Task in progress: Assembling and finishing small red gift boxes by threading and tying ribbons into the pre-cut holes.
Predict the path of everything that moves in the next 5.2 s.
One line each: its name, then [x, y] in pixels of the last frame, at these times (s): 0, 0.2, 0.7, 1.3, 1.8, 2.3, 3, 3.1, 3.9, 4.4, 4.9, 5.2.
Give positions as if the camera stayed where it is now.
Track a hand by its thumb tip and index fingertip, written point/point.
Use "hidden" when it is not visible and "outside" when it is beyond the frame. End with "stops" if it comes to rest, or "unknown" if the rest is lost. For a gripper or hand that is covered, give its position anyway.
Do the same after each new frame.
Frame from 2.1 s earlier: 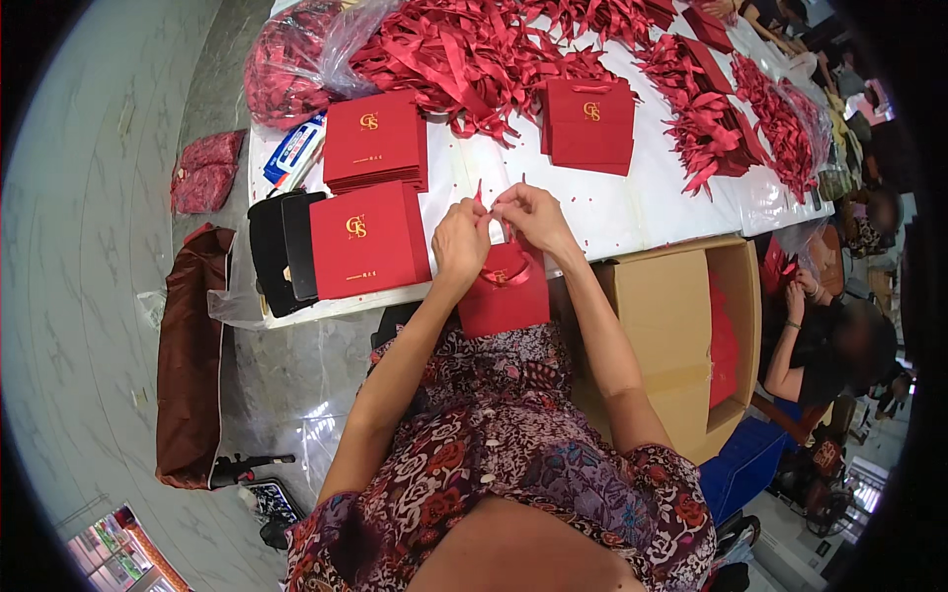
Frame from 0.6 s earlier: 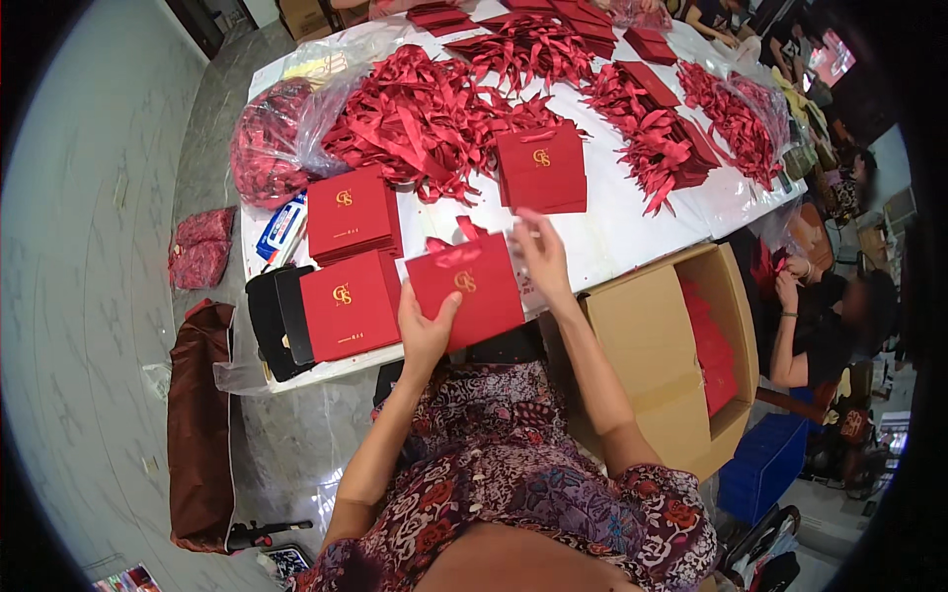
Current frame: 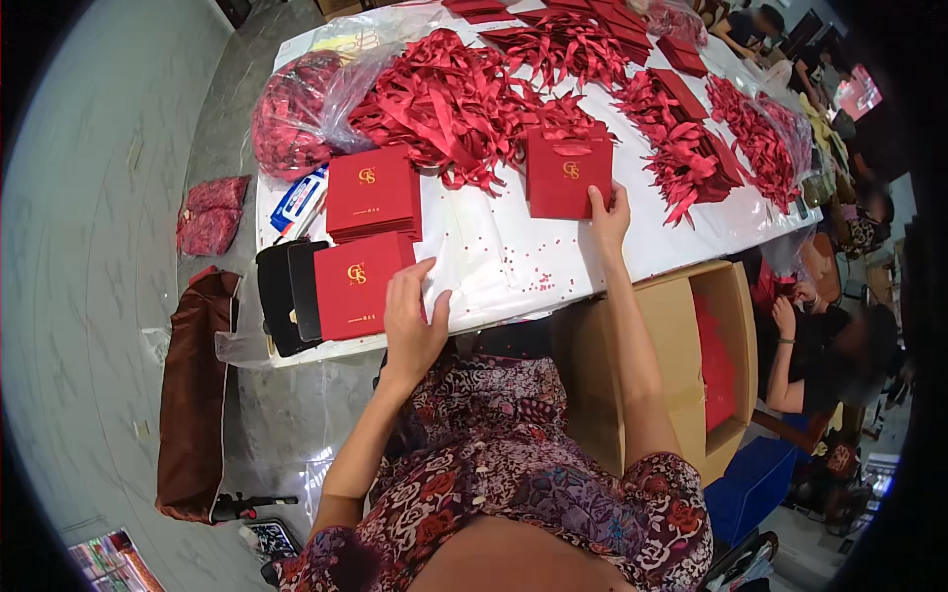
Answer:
red paper gift bag with gold logo: [361, 284] [361, 285] [370, 291] [457, 295] [465, 302] [467, 301] [473, 304] [473, 303] [486, 321] [477, 324] [471, 320] [485, 322]
red satin ribbon: hidden hidden [489, 175] [496, 216] [500, 226] [487, 245] [508, 319] [501, 323] [496, 289] [493, 289] [511, 304] [511, 308]
left hand: [446, 295]/[432, 264] [429, 308]/[403, 264] [429, 326]/[414, 277] [506, 332]/[506, 281] [518, 318]/[502, 273] [500, 291]/[502, 285] [485, 294]/[465, 255] [485, 293]/[466, 257] [482, 291]/[479, 275] [480, 295]/[483, 280] [498, 302]/[498, 292] [503, 306]/[493, 296]
right hand: [591, 188]/[601, 180] [590, 188]/[605, 181] [488, 191]/[497, 185] [506, 261]/[509, 260] [511, 283]/[514, 281] [510, 286]/[506, 284] [500, 292]/[495, 284] [493, 285]/[491, 276] [497, 281]/[503, 281] [490, 291]/[501, 282] [502, 285]/[502, 290] [501, 246]/[503, 249]

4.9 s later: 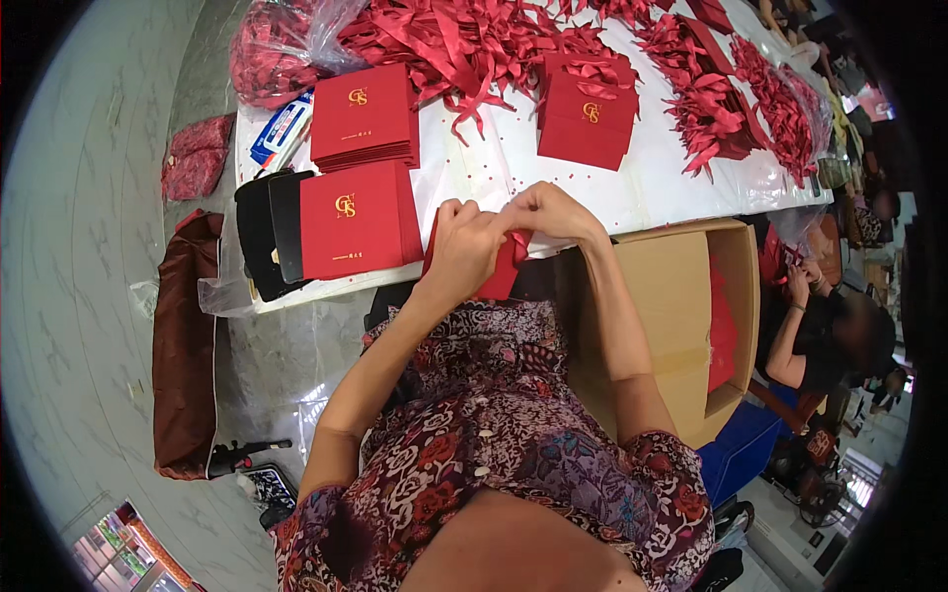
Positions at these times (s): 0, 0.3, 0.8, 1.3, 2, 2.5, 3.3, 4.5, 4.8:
red paper gift bag with gold logo: [474, 258] [489, 260] [475, 233] [479, 225] [479, 225] [496, 224] [513, 229] [498, 247] [494, 250]
red satin ribbon: [518, 241] [516, 245] [507, 220] [507, 208] [528, 191] [552, 189] [556, 199] [505, 272] [504, 274]
left hand: [504, 239]/[506, 228] [510, 243]/[499, 232] [487, 195]/[470, 188] [500, 241]/[496, 230] [469, 233]/[464, 221] [489, 244]/[477, 208] [466, 207]/[464, 197] [483, 218]/[479, 214] [481, 221]/[481, 216]
right hand: [508, 220]/[507, 225] [509, 177]/[511, 181] [523, 252]/[541, 252] [511, 183]/[518, 200] [482, 237]/[483, 224] [492, 203]/[497, 198] [482, 211]/[494, 206] [490, 205]/[490, 206] [480, 208]/[481, 213]

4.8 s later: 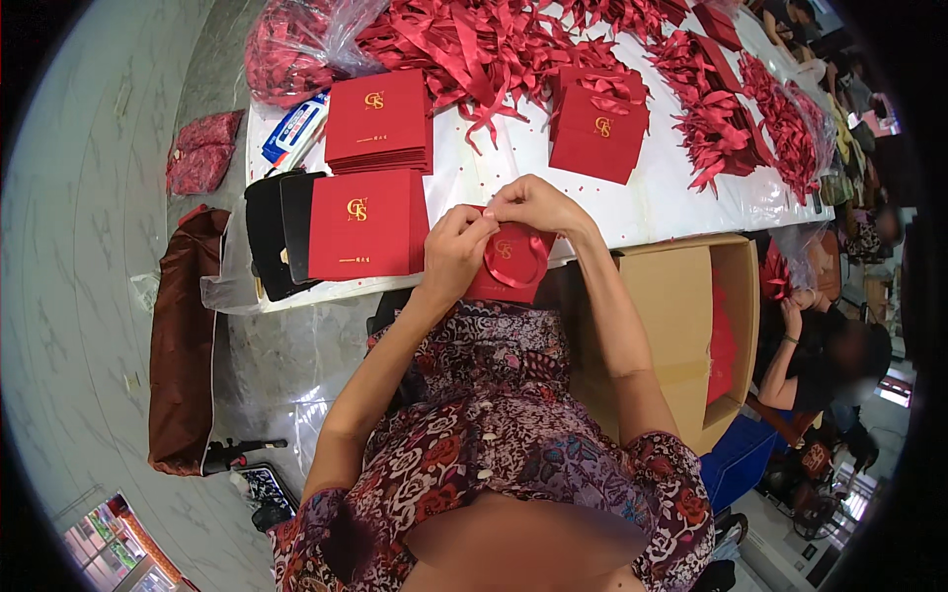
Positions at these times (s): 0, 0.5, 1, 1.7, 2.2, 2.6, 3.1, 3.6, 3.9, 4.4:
red paper gift bag with gold logo: [502, 258] [498, 267] [498, 268] [501, 268] [508, 252] [485, 233] [469, 244] [452, 243] [443, 243] [480, 231]
red satin ribbon: [511, 281] [507, 257] [499, 258] [499, 262] [517, 214] [512, 191] [502, 166] [463, 172] [453, 180] [460, 163]
red satin ribbon: hidden hidden hidden hidden hidden hidden hidden [489, 114] [489, 113] [521, 118]
left hand: [491, 229]/[491, 223] [486, 221]/[472, 218] [471, 193]/[460, 186] [484, 199]/[480, 195] [476, 245]/[464, 219] [482, 257]/[479, 243] [459, 258]/[460, 257] [451, 269]/[448, 255] [447, 269]/[429, 238] [495, 264]/[503, 211]
right hand: [490, 215]/[490, 221] [486, 176]/[492, 177] [489, 200]/[497, 197] [492, 191]/[498, 189] [524, 170]/[530, 169] [522, 148]/[524, 152] [509, 131]/[512, 138] [465, 138]/[478, 144] [477, 134]/[482, 145] [527, 158]/[533, 155]

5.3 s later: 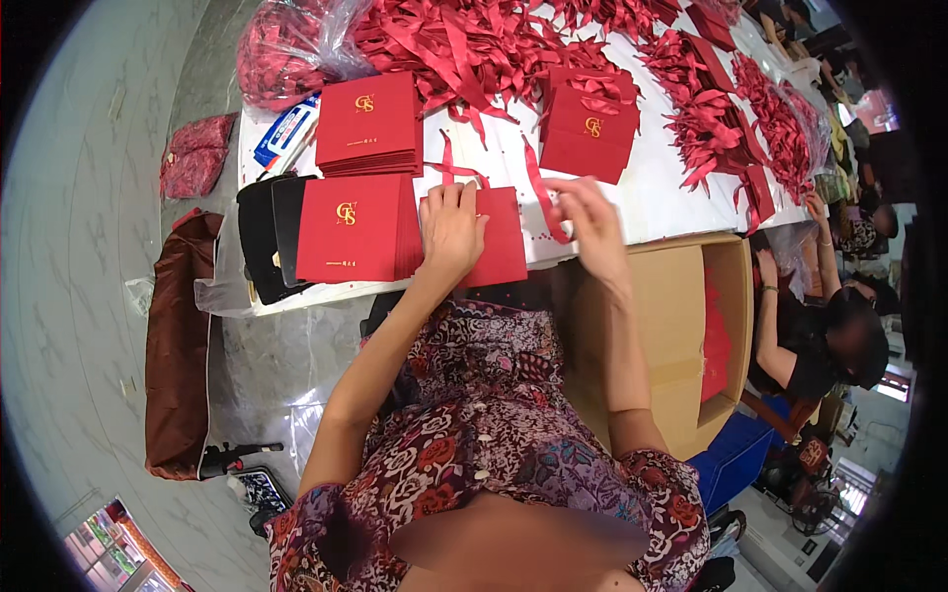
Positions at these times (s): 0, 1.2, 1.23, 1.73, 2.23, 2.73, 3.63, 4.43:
red paper gift bag with gold logo: [477, 238] [489, 253] [488, 254] [484, 259] [487, 259] [480, 261] [476, 246] [497, 231]
red satin ribbon: [452, 167] [452, 179] [451, 179] [448, 183] [454, 185] [468, 183] [457, 174] [473, 165]
red satin ribbon: [541, 192] [532, 172] [532, 172] [536, 179] [543, 187] [547, 246] [521, 222] [506, 220]
left hand: [482, 214]/[474, 185] [490, 223]/[487, 201] [489, 223]/[486, 202] [483, 226]/[483, 208] [482, 224]/[479, 206] [494, 235]/[501, 224] [485, 209]/[479, 194] [482, 250]/[481, 243]
right hand: [563, 197]/[546, 185] [502, 210]/[511, 206] [501, 211]/[511, 207] [499, 218]/[507, 216] [494, 216]/[501, 213] [508, 219]/[517, 225] [525, 229]/[533, 227] [514, 173]/[523, 177]

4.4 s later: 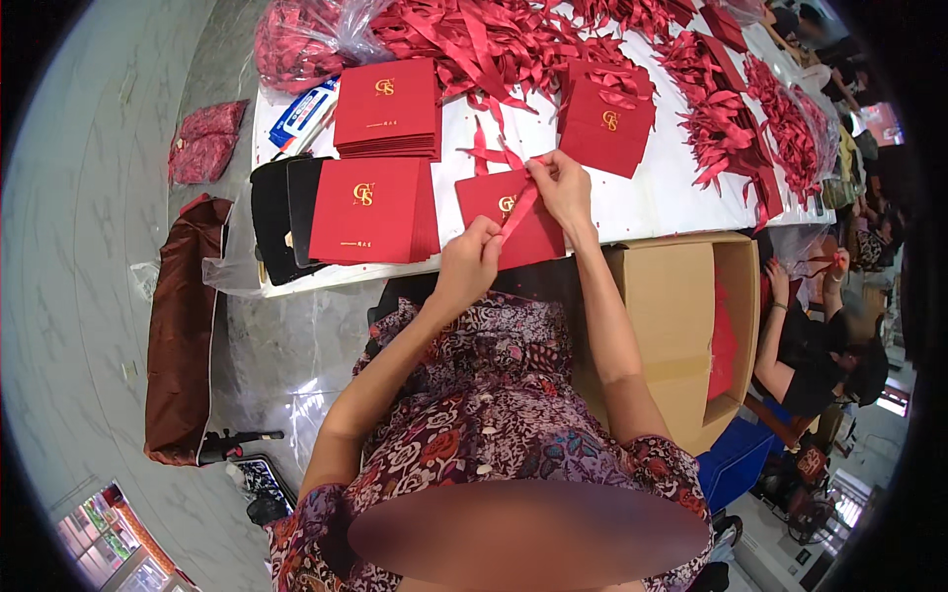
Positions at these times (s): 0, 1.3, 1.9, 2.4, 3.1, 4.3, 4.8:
red paper gift bag with gold logo: [510, 219] [508, 218] [515, 221] [521, 224] [524, 222] [516, 246] [505, 244]
red satin ribbon: [487, 152] [487, 152] [490, 153] [487, 157] [483, 160] [493, 173] [492, 171]
red satin ribbon: [520, 209] [547, 186] [554, 184] [551, 187] [551, 181] [510, 241] [527, 258]
left hand: [495, 237]/[494, 230] [483, 225]/[481, 220] [480, 206]/[471, 176] [479, 199]/[474, 187] [476, 199]/[479, 191] [493, 214]/[484, 202] [492, 215]/[495, 208]
right hand: [529, 163]/[537, 167] [500, 233]/[502, 227] [496, 193]/[504, 189] [493, 202]/[500, 199] [496, 206]/[504, 201] [508, 197]/[510, 196] [491, 200]/[487, 208]

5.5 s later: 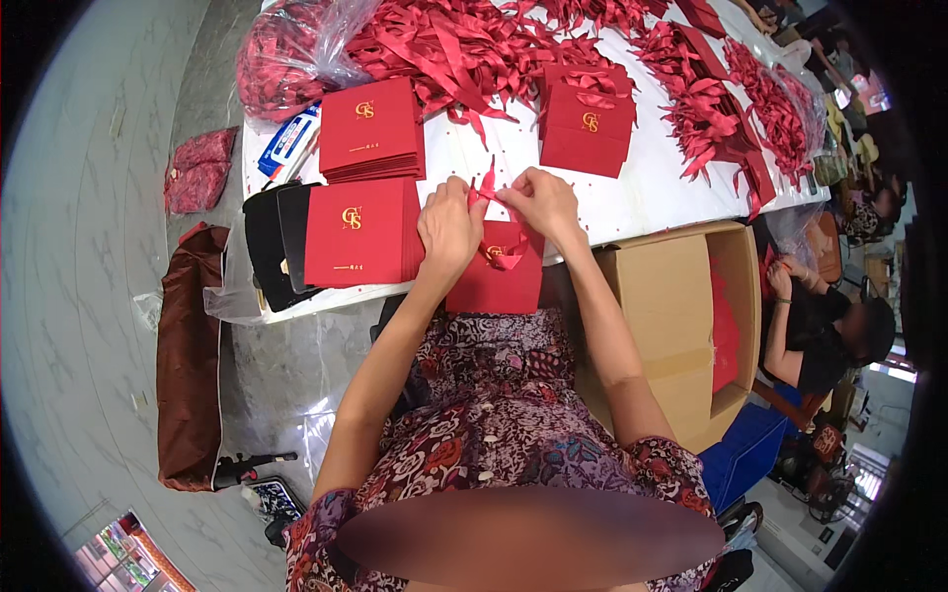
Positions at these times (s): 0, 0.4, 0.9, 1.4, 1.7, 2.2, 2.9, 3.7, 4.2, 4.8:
red paper gift bag with gold logo: [495, 268] [496, 266] [495, 264] [518, 286] [501, 251] [580, 157] [582, 131] [597, 114] stops
red paper gift bag with gold logo: [354, 232] [354, 232] [354, 232] [354, 232] [354, 232] [354, 232] [354, 232] [354, 232] [354, 232] [462, 242]
red satin ribbon: [487, 186] [490, 185] [489, 186] [519, 198] [496, 175] hidden hidden hidden hidden hidden
red satin ribbon: [507, 259] [508, 266] [512, 270] [528, 245] [504, 210] [590, 119] [587, 99] [597, 79] stops
red satin ribbon: hidden hidden hidden hidden hidden hidden hidden [473, 122] [478, 124] [492, 139]
left hand: [479, 204]/[465, 194] [483, 201]/[476, 194] [485, 205]/[482, 199] [499, 259]/[493, 238] [473, 225]/[463, 209] [489, 220]/[481, 200] [490, 248]/[495, 230] [488, 245]/[495, 228] [419, 268]/[387, 222] [489, 279]/[501, 242]
right hand: [506, 191]/[521, 193] [500, 189]/[505, 189] [503, 191]/[501, 190] [529, 162]/[530, 163] [550, 178]/[557, 160] [607, 160]/[622, 144] [546, 151]/[584, 122] [550, 146]/[557, 133] [491, 147]/[497, 146] [526, 183]/[521, 174]

